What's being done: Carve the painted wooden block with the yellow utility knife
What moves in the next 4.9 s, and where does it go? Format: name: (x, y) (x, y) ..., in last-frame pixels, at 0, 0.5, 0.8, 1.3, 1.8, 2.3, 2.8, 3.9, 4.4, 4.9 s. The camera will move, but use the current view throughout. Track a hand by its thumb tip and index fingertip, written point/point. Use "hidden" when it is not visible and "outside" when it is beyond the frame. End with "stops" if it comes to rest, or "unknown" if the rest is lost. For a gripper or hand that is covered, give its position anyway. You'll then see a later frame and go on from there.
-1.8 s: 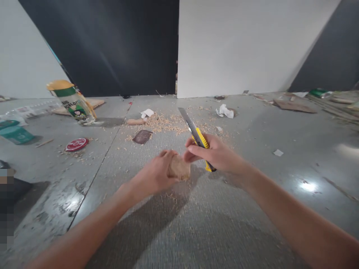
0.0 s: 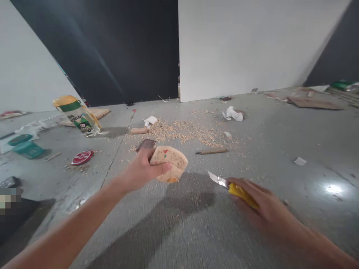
yellow utility knife: (236, 190) (197, 147) (192, 147) (194, 154) (197, 153) (195, 160) (196, 165) (200, 146) (188, 163) (185, 172)
painted wooden block: (169, 164) (170, 147) (174, 152) (172, 159) (165, 157) (165, 161) (166, 169) (170, 160) (168, 164) (169, 168)
left hand: (175, 164)/(174, 161) (175, 150)/(172, 146) (171, 159)/(175, 151) (178, 160)/(169, 140) (168, 156)/(168, 152) (167, 158)/(168, 157) (166, 168)/(171, 170) (172, 162)/(177, 145) (171, 173)/(180, 147) (168, 184)/(183, 154)
right hand: (232, 196)/(220, 184) (197, 149)/(191, 146) (181, 148)/(185, 154) (182, 157)/(187, 160) (197, 153)/(200, 163) (191, 163)/(199, 167) (191, 170)/(198, 170) (201, 150)/(204, 159) (186, 167)/(191, 174) (184, 178)/(186, 179)

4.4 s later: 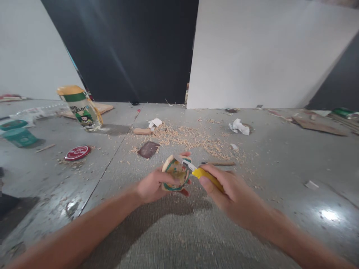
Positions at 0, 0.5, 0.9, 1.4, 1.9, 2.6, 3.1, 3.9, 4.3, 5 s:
yellow utility knife: (199, 173) (194, 184) (194, 185) (197, 181) (214, 161) (198, 184) (221, 160) (201, 189) (204, 182) (201, 189)
left hand: (179, 183)/(190, 155) (175, 196)/(192, 162) (172, 202)/(195, 167) (169, 198)/(195, 169) (169, 197)/(188, 168) (181, 192)/(185, 164) (185, 195)/(186, 164) (190, 199)/(188, 167) (185, 196)/(184, 165) (190, 197)/(187, 166)
right hand: (198, 178)/(200, 187) (195, 192)/(194, 191) (197, 194)/(197, 190) (199, 189)/(195, 178) (216, 168)/(212, 162) (198, 190)/(191, 177) (220, 163)/(214, 154) (203, 194)/(196, 184) (210, 181)/(202, 171) (204, 194)/(194, 182)

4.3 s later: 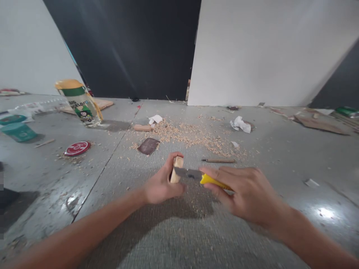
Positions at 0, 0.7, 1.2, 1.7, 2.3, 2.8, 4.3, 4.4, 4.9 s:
yellow utility knife: (206, 179) (203, 185) (207, 180) (203, 186) (205, 181) (218, 161) (226, 154) (233, 154) (209, 186)
painted wooden block: (177, 170) (180, 173) (180, 176) (180, 174) (178, 172) (177, 172) (181, 182) (179, 176) (182, 176)
left hand: (186, 193)/(185, 162) (191, 193)/(188, 162) (189, 197)/(188, 164) (192, 194)/(189, 163) (186, 194)/(187, 162) (184, 192)/(186, 162) (185, 200)/(190, 169) (185, 198)/(189, 166) (189, 203)/(196, 165)
right hand: (212, 178)/(204, 168) (205, 190)/(196, 179) (209, 185)/(200, 174) (205, 192)/(197, 182) (206, 186)/(199, 176) (222, 165)/(214, 156) (228, 162)/(219, 152) (233, 158)/(225, 149) (210, 190)/(199, 180)

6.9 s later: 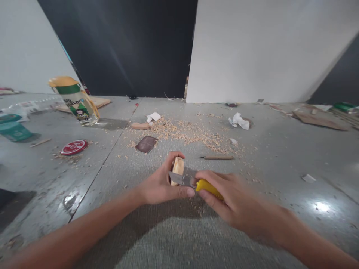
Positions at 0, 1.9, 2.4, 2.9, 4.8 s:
yellow utility knife: (201, 185) (205, 181) (209, 179) (211, 179) (217, 172)
painted wooden block: (177, 171) (182, 199) (186, 198) (188, 197) (185, 182)
smartphone: hidden hidden hidden (109, 179) outside
right hand: (200, 193)/(197, 190) (189, 186)/(197, 187) (192, 185)/(201, 187) (194, 186)/(205, 186) (198, 175)/(208, 174)

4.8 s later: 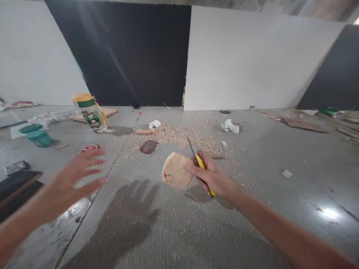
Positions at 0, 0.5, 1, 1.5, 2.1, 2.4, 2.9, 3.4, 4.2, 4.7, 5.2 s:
yellow utility knife: (200, 163) (194, 148) (187, 164) (188, 169) (187, 176) (188, 175) (190, 172) (208, 153) (189, 176) (191, 187) (189, 178)
painted wooden block: (177, 171) (174, 154) (171, 160) (172, 164) (172, 162) (172, 161) (171, 162) (170, 164) (172, 167) (168, 160) (172, 166)
right hand: (186, 165)/(194, 165) (186, 149)/(188, 152) (180, 165)/(181, 168) (182, 173)/(184, 177) (183, 181)/(189, 182) (184, 180)/(190, 181) (185, 177)/(191, 176) (201, 156)/(204, 158) (184, 171)/(193, 181) (184, 176)/(197, 186) (183, 170)/(191, 182)

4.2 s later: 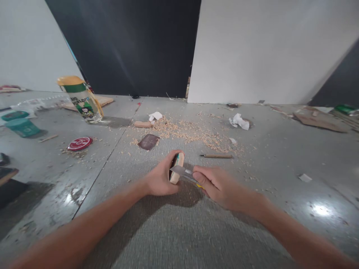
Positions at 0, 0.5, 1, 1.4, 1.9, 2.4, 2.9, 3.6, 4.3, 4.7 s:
yellow utility knife: (198, 182) (200, 195) (198, 184) (197, 185) (197, 185) (201, 185) (200, 184) (199, 184) (203, 182) (199, 183)
painted wooden block: (176, 168) (171, 160) (176, 167) stops
right hand: (192, 174)/(202, 188) (192, 182)/(208, 195) (191, 174)/(200, 188) (190, 173)/(200, 188) (191, 173)/(199, 188) (195, 171)/(203, 187) (193, 173)/(204, 189) (192, 172)/(203, 188) (195, 169)/(205, 186) (193, 171)/(203, 186)

